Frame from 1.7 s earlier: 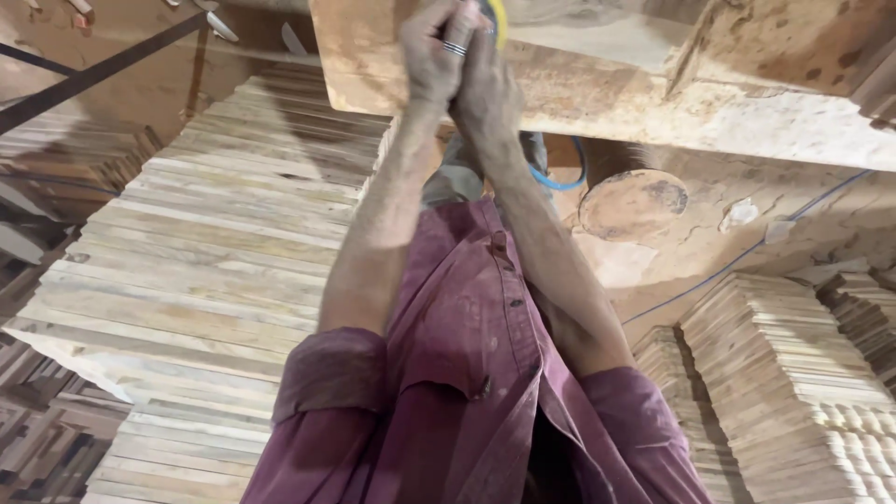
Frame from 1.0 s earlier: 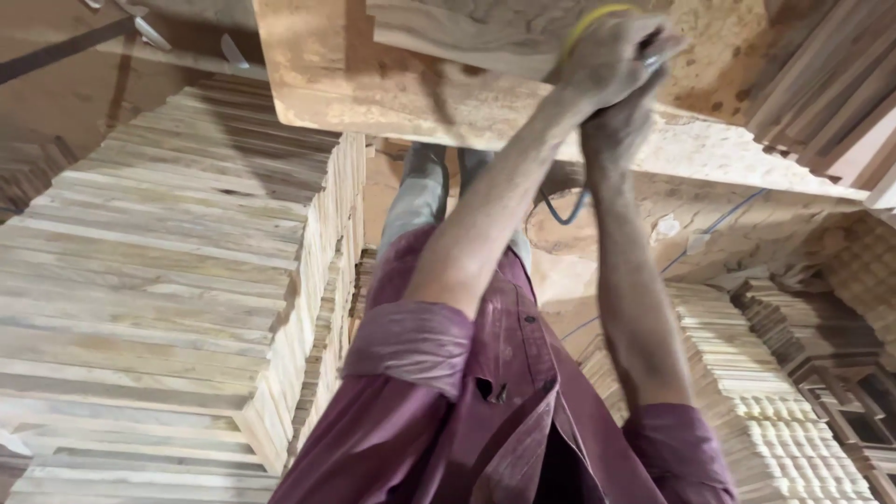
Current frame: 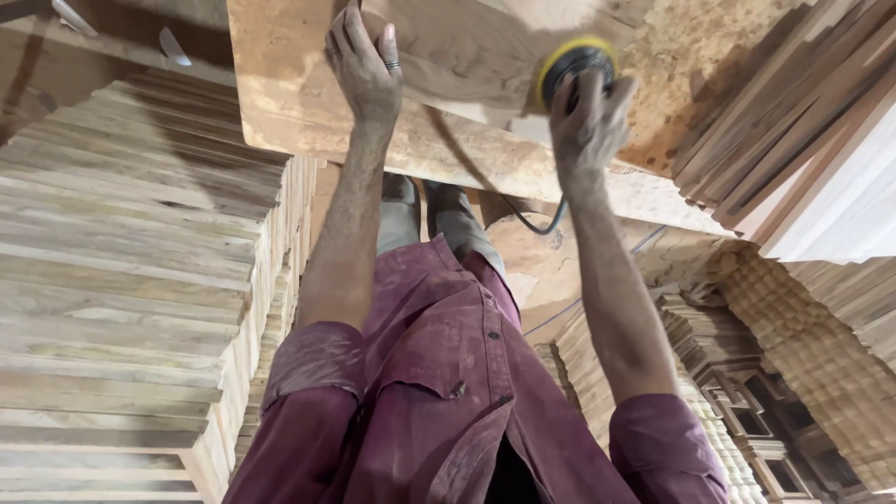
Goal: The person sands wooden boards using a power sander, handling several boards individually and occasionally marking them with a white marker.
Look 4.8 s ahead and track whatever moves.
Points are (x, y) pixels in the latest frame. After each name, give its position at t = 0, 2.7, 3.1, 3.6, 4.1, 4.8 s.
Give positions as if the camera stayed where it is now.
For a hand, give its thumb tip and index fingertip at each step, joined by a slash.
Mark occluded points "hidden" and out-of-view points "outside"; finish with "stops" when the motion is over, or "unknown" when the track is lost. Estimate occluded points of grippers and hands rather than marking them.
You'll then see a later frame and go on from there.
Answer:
yellow and black power sander: (577, 76) (597, 73) (574, 245) (570, 266) (571, 250) (564, 86)
white marker: hidden (481, 105) (528, 162) (557, 162) (531, 150) (468, 52)
left hand: (391, 27)/outside (488, 118)/(475, 89) (536, 171)/(525, 155) (561, 173)/(553, 163) (538, 160)/(527, 151) (475, 60)/(465, 28)
right hand: (576, 76)/(589, 76) (598, 71)/(638, 48) (548, 249)/(602, 254) (549, 272)/(598, 279) (553, 255)/(601, 257) (556, 88)/(565, 90)

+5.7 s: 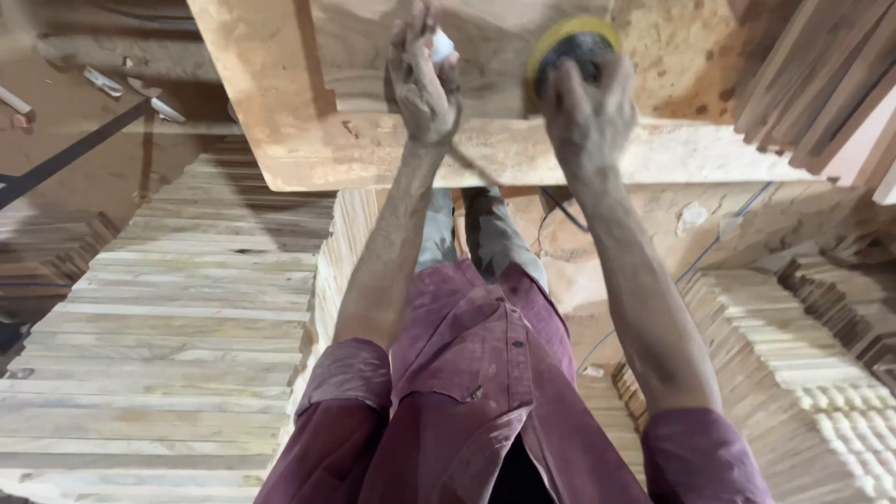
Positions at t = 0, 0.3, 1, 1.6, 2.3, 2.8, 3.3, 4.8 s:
yellow and black power sander: (574, 59) (545, 37) (604, 247) (580, 73) (566, 40) (549, 88) (573, 62) outside
white marker: (441, 46) (437, 34) (608, 62) outside outside outside outside hidden
left hand: (447, 49)/(430, 20) (448, 43)/(427, 22) (606, 70)/(588, 62) (473, 16)/outside outside outside outside unknown
right hand: (559, 70)/(567, 69) (554, 19)/(571, 8) (582, 258)/(629, 253) (566, 88)/(583, 81) (554, 58)/(562, 51) (524, 112)/(536, 98) (553, 78)/(573, 73) outside

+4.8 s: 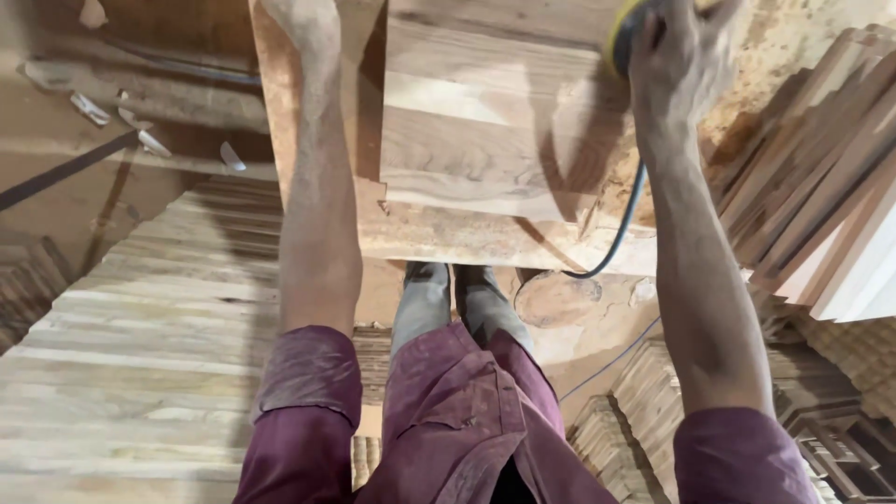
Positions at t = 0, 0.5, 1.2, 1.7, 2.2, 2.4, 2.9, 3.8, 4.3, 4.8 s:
yellow and black power sander: (637, 36) outside (561, 13) (625, 187) (418, 187) (425, 93) (538, 69) (609, 332) (622, 314) (633, 256)
cracked wooden board: (501, 95) (501, 95) (501, 95) (501, 95) (501, 95) (501, 95) (501, 95) (523, 159) (555, 158) (549, 86)
right hand: (644, 24)/(655, 11) outside (559, 20)/(563, 1) (632, 193)/(637, 190) (405, 220)/(398, 205) (385, 105)/(385, 89) (537, 62)/(570, 24) (593, 336)/(643, 332) (609, 326)/(658, 325) (617, 272)/(663, 261)

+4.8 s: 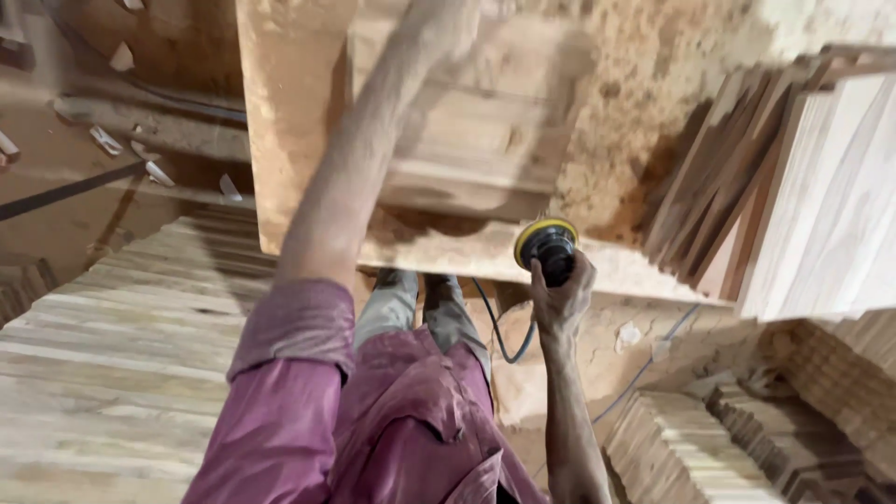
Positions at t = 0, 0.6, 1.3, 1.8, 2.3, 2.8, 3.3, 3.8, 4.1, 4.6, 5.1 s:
yellow and black power sander: (547, 248) (556, 17) outside outside (416, 16) (474, 37) (536, 36) (575, 57) (562, 102) (515, 90) (443, 84)
left hand: (453, 14)/outside (393, 93)/(346, 71) (360, 123)/(335, 119) (364, 134)/(348, 131) (361, 132)/(347, 133) (362, 131)/(346, 132) (361, 128)/(347, 127) (365, 129)/(352, 129) (366, 132)/(353, 130) (370, 134)/(355, 135) (336, 135)/(323, 135)
right hand: (534, 264)/(573, 252) (565, 7)/(572, 1) outside outside (414, 5)/(419, 4) (482, 23)/(488, 19) (551, 16)/(557, 7) (589, 51)/(599, 42) (571, 98)/(577, 89) (521, 79)/(530, 72) (452, 77)/(458, 71)

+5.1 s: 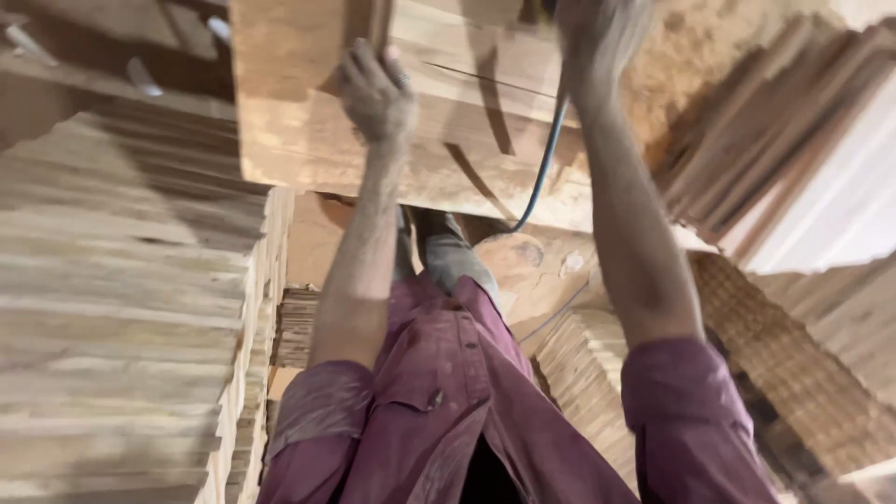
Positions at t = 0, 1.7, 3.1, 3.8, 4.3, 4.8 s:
yellow and black power sander: (549, 7) hidden (562, 93) (429, 45) (405, 87) (554, 126)
left hand: (387, 48)/(362, 42) (341, 49)/(365, 43) (362, 42)/(356, 43) (348, 24)/(346, 29) (439, 86)/(439, 98) (595, 139)/(590, 147)

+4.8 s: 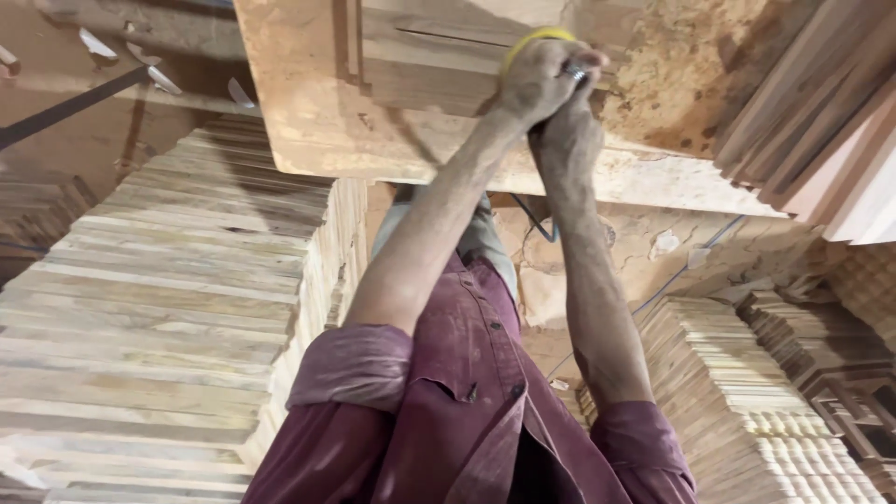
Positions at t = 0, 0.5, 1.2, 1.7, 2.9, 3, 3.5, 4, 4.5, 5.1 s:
yellow and black power sander: (543, 59) (529, 84) (382, 78) (553, 92) outside outside (471, 21) (547, 71) outside (586, 110)
left hand: (592, 64)/(591, 75) (582, 100)/(577, 102) (383, 57)/(397, 76) (605, 94)/(591, 112) outside outside (501, 7)/(493, 18) (600, 63)/(577, 75) outside (577, 92)/(579, 68)
right hand: (536, 108)/(583, 80) (525, 137)/(567, 108) (387, 123)/(403, 68) (545, 142)/(596, 100) outside outside (468, 80)/(502, 29) (527, 113)/(587, 74) outside (575, 155)/(603, 122)

